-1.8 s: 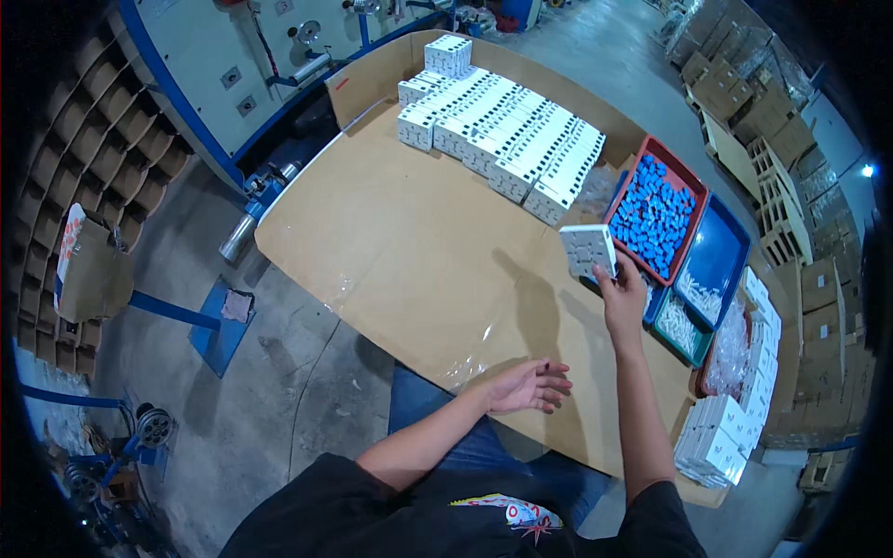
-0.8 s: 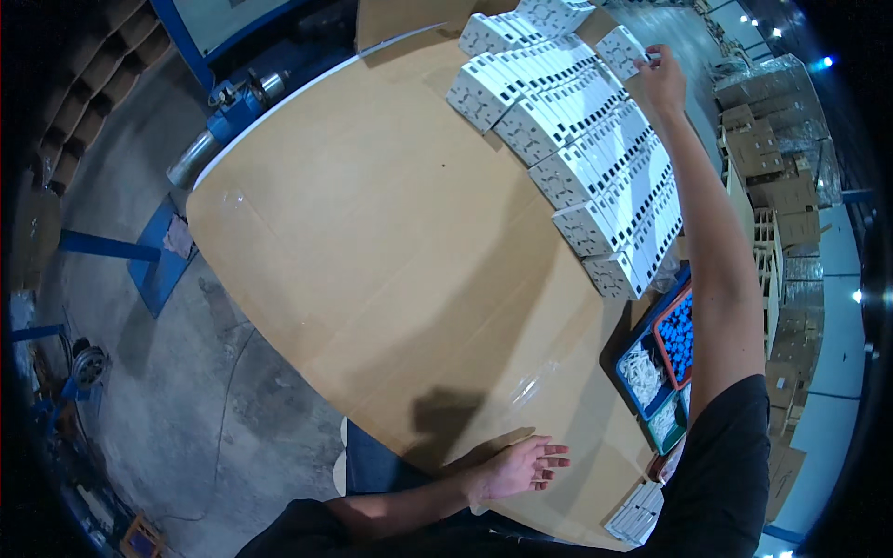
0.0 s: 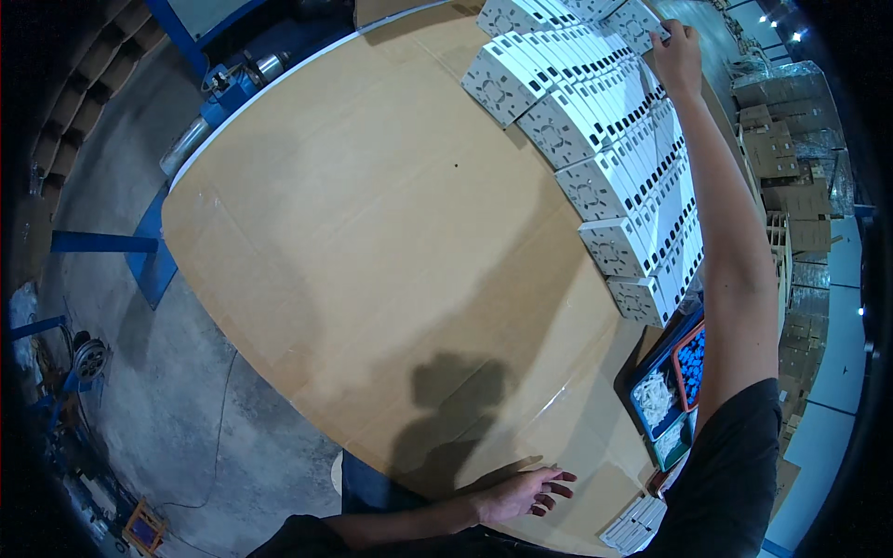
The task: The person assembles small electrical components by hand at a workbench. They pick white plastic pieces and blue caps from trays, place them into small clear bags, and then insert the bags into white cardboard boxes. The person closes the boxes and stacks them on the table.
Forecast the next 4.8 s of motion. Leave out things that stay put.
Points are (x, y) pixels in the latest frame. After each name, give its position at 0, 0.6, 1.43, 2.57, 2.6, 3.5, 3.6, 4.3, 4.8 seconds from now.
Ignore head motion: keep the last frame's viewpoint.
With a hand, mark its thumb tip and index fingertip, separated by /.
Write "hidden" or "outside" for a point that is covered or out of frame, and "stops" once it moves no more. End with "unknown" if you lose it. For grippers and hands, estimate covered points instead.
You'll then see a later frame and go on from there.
left hand: (558, 471)/(573, 483) (556, 464)/(575, 477) (548, 457)/(556, 453) (520, 502)/(534, 482) (519, 502)/(533, 481) (507, 496)/(525, 475) (507, 496)/(524, 474) (513, 499)/(533, 478) (532, 500)/(550, 483)
right hand: (651, 32)/(662, 22) (685, 154)/(698, 139) (573, 502)/(582, 495) (559, 510)/(574, 499) (561, 513)/(575, 502) outside outside outside outside

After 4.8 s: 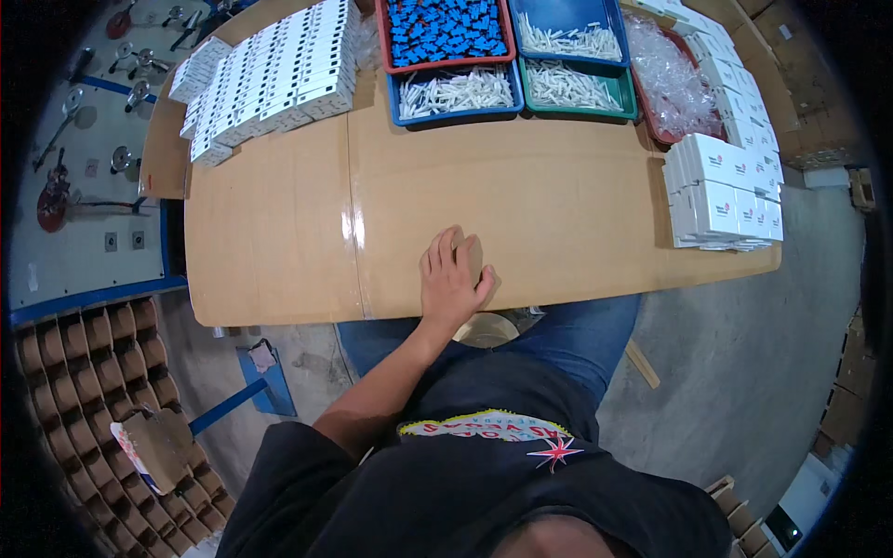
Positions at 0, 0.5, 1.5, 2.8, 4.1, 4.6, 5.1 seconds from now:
white plastic box base: hidden hidden (771, 222) (560, 260) (487, 291) stops
white plastic box lid: hidden hidden (774, 220) (569, 257) (498, 289) stops
left hand: (485, 267)/(469, 238) (488, 260)/(468, 234) (481, 260)/(460, 228) (493, 285)/(488, 226) (474, 271)/(509, 270) (475, 273)/(503, 267) (479, 279)/(506, 277)
right hand: (571, 438)/(568, 439) (585, 414)/(583, 414) (764, 185)/(770, 189) (593, 257)/(588, 229) (476, 332)/(486, 256) (486, 324)/(487, 255) (497, 324)/(491, 262)

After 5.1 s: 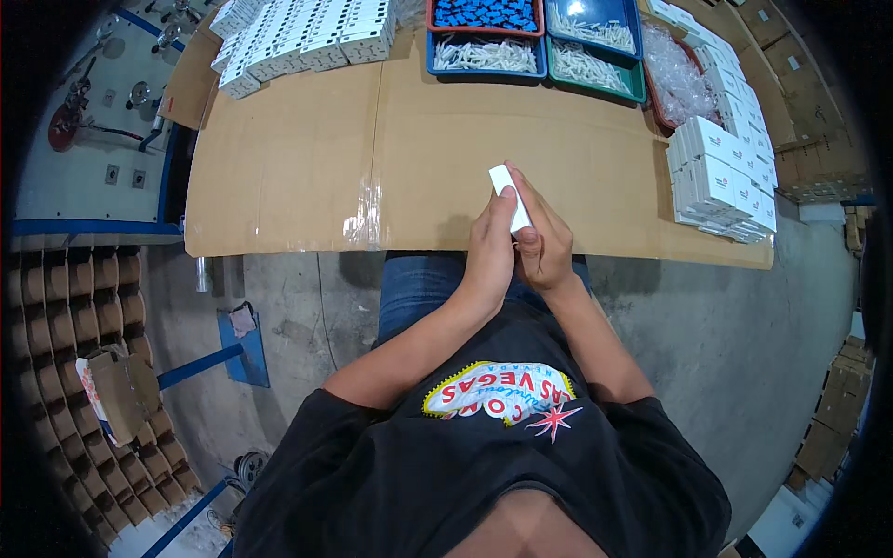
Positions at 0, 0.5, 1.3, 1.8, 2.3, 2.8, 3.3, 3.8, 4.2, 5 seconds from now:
white plastic box base: (508, 201) (510, 204) (507, 189) (509, 192) (507, 196) (490, 207) (488, 219) (505, 229) (520, 193) (497, 203)
white plastic box lid: (518, 198) (521, 198) (516, 186) (519, 189) (521, 195) (500, 204) (498, 216) (516, 228) (537, 195) (513, 203)
left hand: (505, 188)/(526, 199) (505, 190)/(527, 202) (520, 199)/(485, 155) (525, 211)/(487, 161) (530, 238)/(484, 155) (512, 245)/(478, 158) (497, 250)/(479, 176) (520, 273)/(487, 171) (535, 253)/(489, 152) (478, 176)/(517, 179)
right hand: (521, 225)/(517, 173) (535, 225)/(518, 176) (520, 213)/(515, 164) (536, 215)/(521, 173) (542, 190)/(516, 165) (497, 202)/(488, 175) (509, 212)/(476, 207) (528, 228)/(498, 193) (566, 212)/(539, 160) (503, 244)/(515, 172)

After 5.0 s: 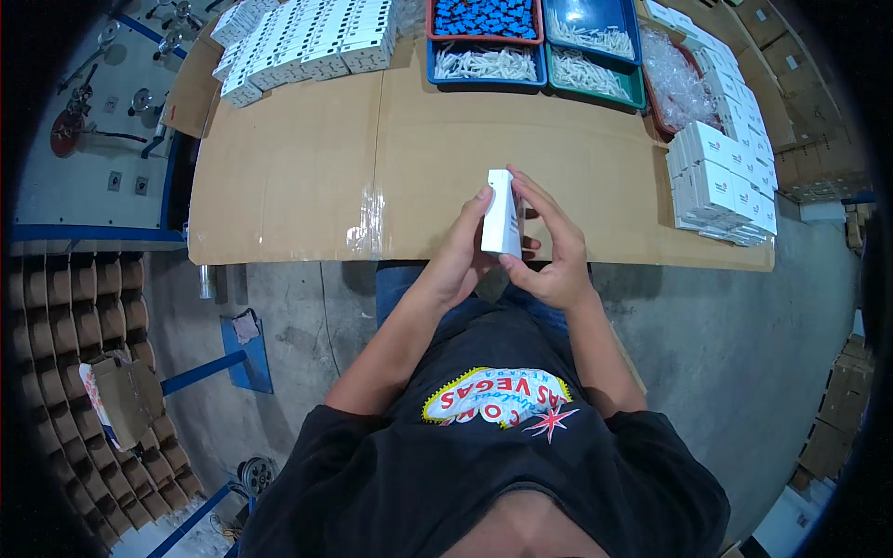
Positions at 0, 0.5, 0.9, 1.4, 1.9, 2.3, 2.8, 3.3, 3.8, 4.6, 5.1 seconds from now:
white plastic box base: (498, 213) (506, 210) (500, 214) (495, 216) (523, 208) (482, 201) (479, 203) (479, 204) (476, 208) (523, 234) (500, 234)
white plastic box lid: (513, 213) (517, 206) (513, 213) (510, 212) (538, 194) (495, 195) (490, 199) (490, 202) (487, 204) (543, 234) (519, 233)
left hand: (479, 187)/(518, 188) (478, 193)/(501, 175) (487, 193)/(522, 197) (482, 197)/(517, 201) (540, 232)/(513, 176) (469, 188)/(490, 187) (476, 194)/(499, 198) (479, 196)/(502, 204) (475, 202)/(498, 203) (528, 274)/(504, 180) (491, 221)/(516, 212)
right hand: (504, 254)/(515, 183) (504, 227)/(520, 172) (490, 241)/(515, 175) (501, 240)/(511, 180) (574, 207)/(522, 177) (511, 232)/(510, 182) (500, 231)/(498, 193) (500, 227)/(497, 194) (504, 228)/(497, 196) (557, 261)/(542, 201) (558, 241)/(534, 220)

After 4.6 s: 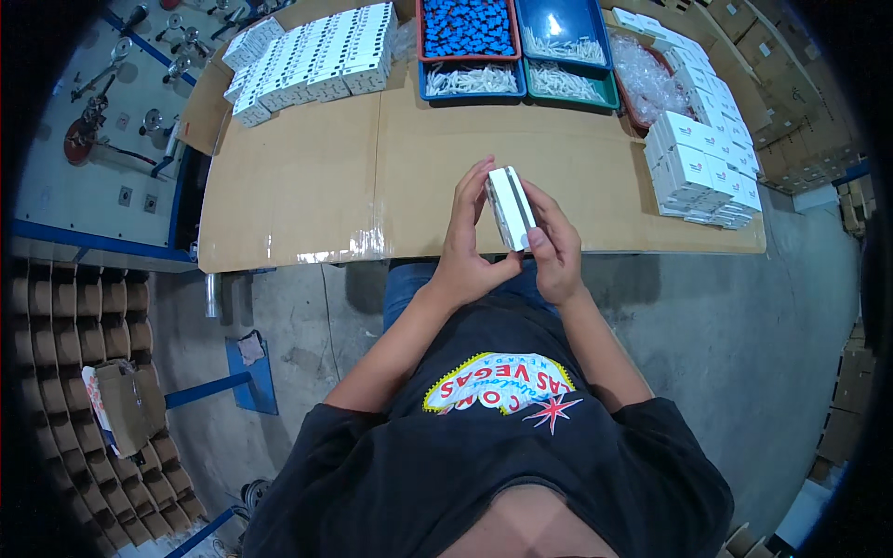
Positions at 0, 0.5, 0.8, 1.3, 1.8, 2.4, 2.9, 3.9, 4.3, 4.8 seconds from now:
white plastic box base: (505, 211) (485, 215) (513, 218) (529, 211) (506, 196) (478, 197) (473, 199) (453, 179) (447, 177) (449, 172)
white plastic box lid: (522, 206) (502, 214) (528, 217) (546, 211) (520, 191) (490, 189) (526, 167) (523, 183) stops
left hand: (515, 251)/(485, 164) (476, 200)/(500, 198) (488, 190)/(530, 210) (510, 187)/(543, 207) (499, 191)/(517, 190) (478, 197)/(496, 199) (459, 196)/(472, 178) (473, 209)/(426, 172) (467, 208)/(424, 166) (470, 205)/(427, 162)
right hand: (536, 227)/(520, 182) (537, 213)/(515, 200) (553, 216)/(531, 207) (562, 216)/(547, 200) (527, 222)/(527, 185) (507, 215)/(501, 179) (558, 179)/(537, 173) (526, 206)/(528, 189) (550, 170)/(552, 157) (649, 62)/(653, 60)

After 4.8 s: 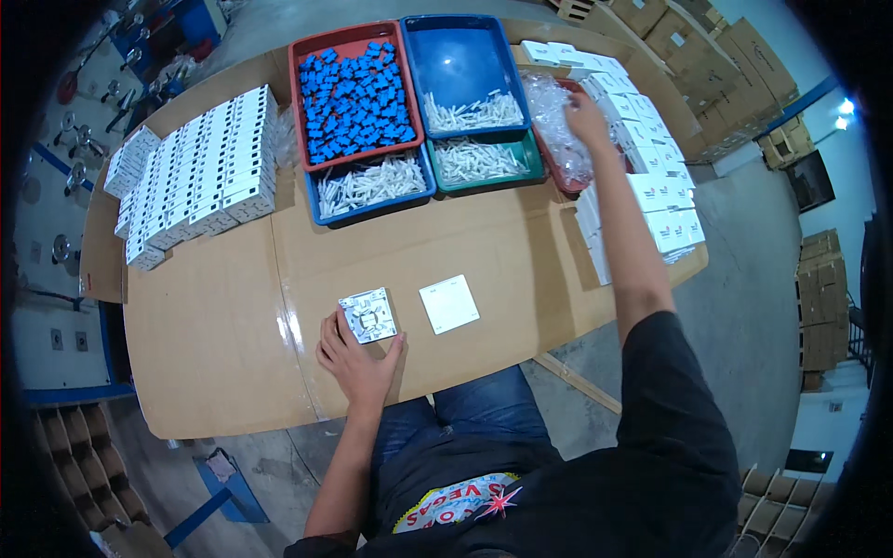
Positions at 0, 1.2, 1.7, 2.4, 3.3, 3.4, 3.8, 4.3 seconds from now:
small clear plastic bag: hidden (588, 77) (580, 84) (415, 351) (408, 348) (410, 349) (415, 340) (420, 341)
left hand: (397, 340)/(339, 309) (400, 348)/(339, 316) (383, 337)/(329, 317) (397, 348)/(404, 338) (383, 351)/(365, 344) (400, 355)/(387, 348) (425, 360)/(416, 356) (417, 357)/(411, 352)
right hand: (565, 104)/(568, 98) (589, 65)/(592, 69) (586, 87)/(571, 84) (426, 350)/(422, 339) stops

